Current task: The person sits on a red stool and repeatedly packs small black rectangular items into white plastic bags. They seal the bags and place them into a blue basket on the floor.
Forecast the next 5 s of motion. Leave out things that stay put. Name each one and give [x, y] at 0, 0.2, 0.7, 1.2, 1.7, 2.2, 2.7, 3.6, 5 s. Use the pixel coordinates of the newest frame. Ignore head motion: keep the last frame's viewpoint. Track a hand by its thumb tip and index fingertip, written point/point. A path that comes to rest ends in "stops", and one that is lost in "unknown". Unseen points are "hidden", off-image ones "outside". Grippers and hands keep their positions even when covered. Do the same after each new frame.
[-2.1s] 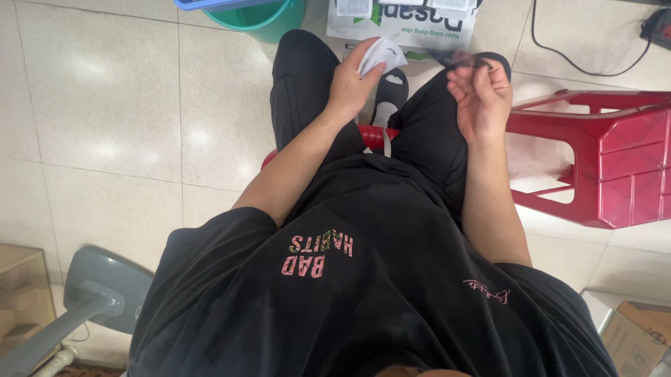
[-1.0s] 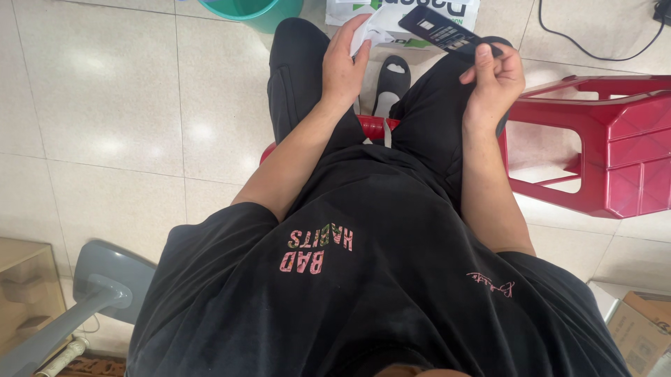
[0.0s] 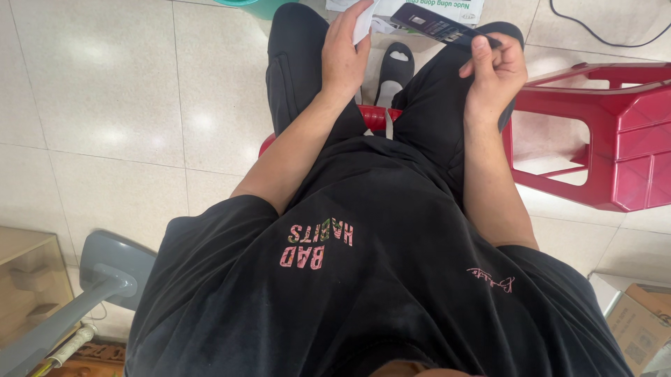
black screen protector: [440, 26] [435, 28] [433, 30] [426, 36] [433, 38] [429, 49] [435, 42] [391, 55] [386, 79]
white plastic bag: [365, 21] [363, 21] [362, 22] [369, 27] [374, 27] [388, 42] [389, 51] [376, 29] [376, 23]
left hand: [372, 31]/outside [371, 32]/[371, 0] [371, 33]/outside [383, 39]/[377, 8] [383, 41]/[378, 8] [393, 58]/[399, 34] [398, 61]/[400, 38] [398, 44]/[393, 31] [399, 36]/[408, 29]
right hand: [482, 40]/[488, 42] [476, 40]/[481, 44] [472, 41]/[477, 46] [459, 42]/[466, 45] [467, 37]/[474, 41] [453, 42]/[461, 44] [466, 27]/[490, 58] [418, 38]/[427, 25] [404, 66]/[408, 55]

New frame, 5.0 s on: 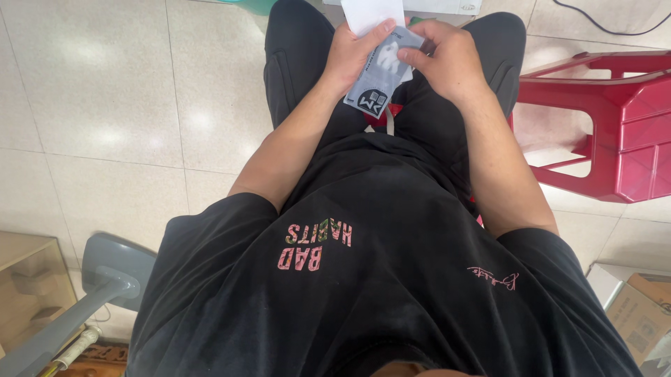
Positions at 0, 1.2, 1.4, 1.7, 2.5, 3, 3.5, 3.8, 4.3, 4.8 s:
black screen protector: [384, 71] [455, 5] [459, 12] [448, 16] [455, 20] [449, 19] [419, 27] hidden hidden hidden
white plastic bag: [372, 13] [397, 58] [397, 64] [391, 73] [399, 75] [391, 68] [392, 71] [385, 65] [388, 48] outside
left hand: [397, 26]/[406, 18] [411, 59]/[410, 52] [410, 56]/[411, 56] [409, 56]/[409, 58] [406, 45]/[412, 46] [397, 30]/[406, 28] [404, 39]/[409, 42] [399, 31]/[404, 38] [368, 5]/[375, 6] [377, 20]/[377, 22]
right hand: [403, 58]/[406, 46] outside outside outside outside outside [444, 32]/[438, 30] [411, 68]/[410, 58] [406, 43]/[403, 42] outside

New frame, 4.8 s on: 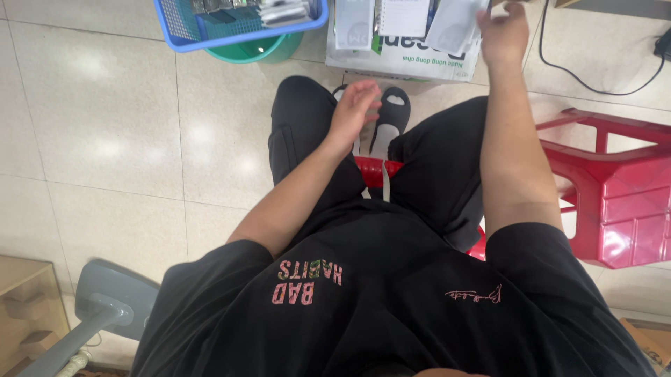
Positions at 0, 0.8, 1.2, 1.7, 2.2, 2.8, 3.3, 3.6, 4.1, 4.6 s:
black screen protector: hidden hidden hidden hidden hidden [359, 54] [416, 89] [429, 87] [434, 89] [436, 90]
white plastic bag: [354, 23] [354, 23] [352, 15] [354, 23] [370, 28] [369, 93] [389, 125] [385, 123] stops
left hand: [378, 91]/[379, 88] [384, 103]/[388, 106] [380, 106]/[384, 107] [382, 104]/[387, 107] [363, 73]/[350, 66] [381, 85]/[391, 72] [412, 128]/[411, 119] [408, 125]/[407, 110] [405, 127]/[405, 108] [401, 130]/[404, 114]
right hand: outside [370, 42]/[368, 64] [375, 50]/[374, 56] [373, 51]/[380, 56] [391, 70]/[391, 72] [389, 125]/[389, 123] [422, 94]/[426, 98] [437, 86]/[441, 88] [422, 101]/[433, 85] [431, 96]/[441, 82]

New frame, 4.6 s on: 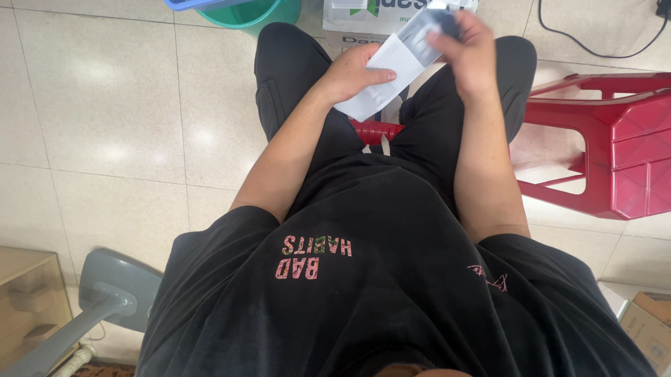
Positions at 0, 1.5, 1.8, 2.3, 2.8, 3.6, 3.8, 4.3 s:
black screen protector: [430, 31] [487, 32] [488, 49] [420, 60] [403, 74] [356, 39] [350, 42] [359, 43]
white plastic bag: [379, 79] [397, 66] [392, 53] [390, 76] [390, 100] [365, 69] [358, 82] [350, 73]
left hand: [396, 80]/[399, 66] [404, 82]/[415, 72] [396, 69]/[407, 53] [405, 70]/[424, 77] [389, 44]/[428, 83] [323, 14]/[373, 15] [317, 17]/[370, 15] [331, 18]/[379, 15]
right hand: [425, 39]/[434, 22] [557, 7]/[559, 3] [527, 15]/[521, 42] [444, 18]/[439, 20] [417, 35]/[422, 19] [350, 130]/[361, 75] [354, 118]/[364, 64] [352, 107]/[359, 52]

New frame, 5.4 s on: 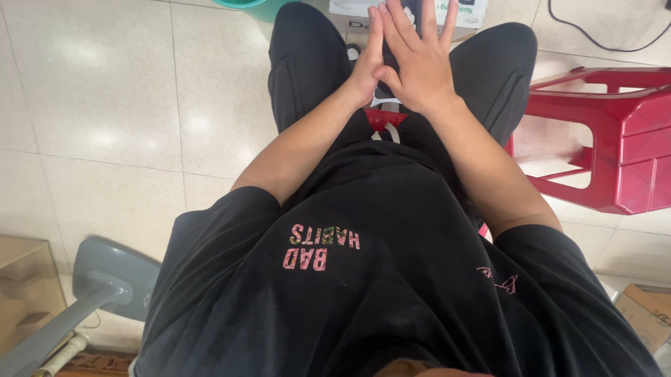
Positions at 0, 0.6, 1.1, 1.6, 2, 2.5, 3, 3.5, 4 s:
black screen protector: [402, 37] [393, 33] [428, 15] [363, 24] [352, 25] [372, 27] [397, 47] [407, 15] [394, 30]
white plastic bag: [386, 96] [368, 27] [379, 22] [354, 51] [343, 54] [357, 59] [386, 28] [362, 25] [370, 40]
left hand: [373, 15]/outside [378, 9]/[382, 14] [383, 18]/[387, 10] outside/[384, 9] outside/[360, 0] outside/[397, 7] [390, 10]/[416, 22] outside/[378, 5] [386, 13]/[397, 18]
right hand: [376, 79]/[381, 11] [397, 57]/outside [440, 35]/[443, 38] [357, 108]/[360, 57] [359, 101]/[368, 47] [358, 88]/[377, 29] [401, 39]/outside [414, 39]/[420, 48] [382, 85]/[395, 44]

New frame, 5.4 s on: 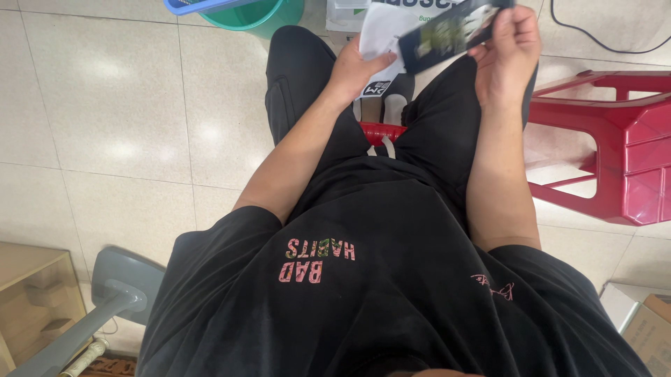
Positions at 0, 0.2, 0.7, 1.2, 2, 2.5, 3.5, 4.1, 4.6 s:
black screen protector: [453, 34] [476, 20] [473, 23] [473, 25] [490, 16] [485, 19] [466, 24] [444, 41] [394, 82]
white plastic bag: [386, 37] [395, 43] [397, 48] [396, 47] [395, 41] [397, 44] [393, 38] [393, 34] [394, 28]
left hand: [402, 57]/[394, 38] [405, 68]/[398, 43] [409, 75]/[402, 47] [409, 72]/[400, 47] [409, 70]/[403, 48] [410, 73]/[403, 48] [407, 65]/[397, 41] [408, 66]/[402, 47] [404, 60]/[400, 49]
right hand: [506, 12]/[506, 20] [538, 8]/[531, 19] [540, 7]/[539, 8] [540, 8]/[539, 13] [554, 8]/[545, 17] [551, 7]/[543, 15] [528, 9]/[526, 18] [488, 16]/[495, 23] [409, 67]/[410, 56]

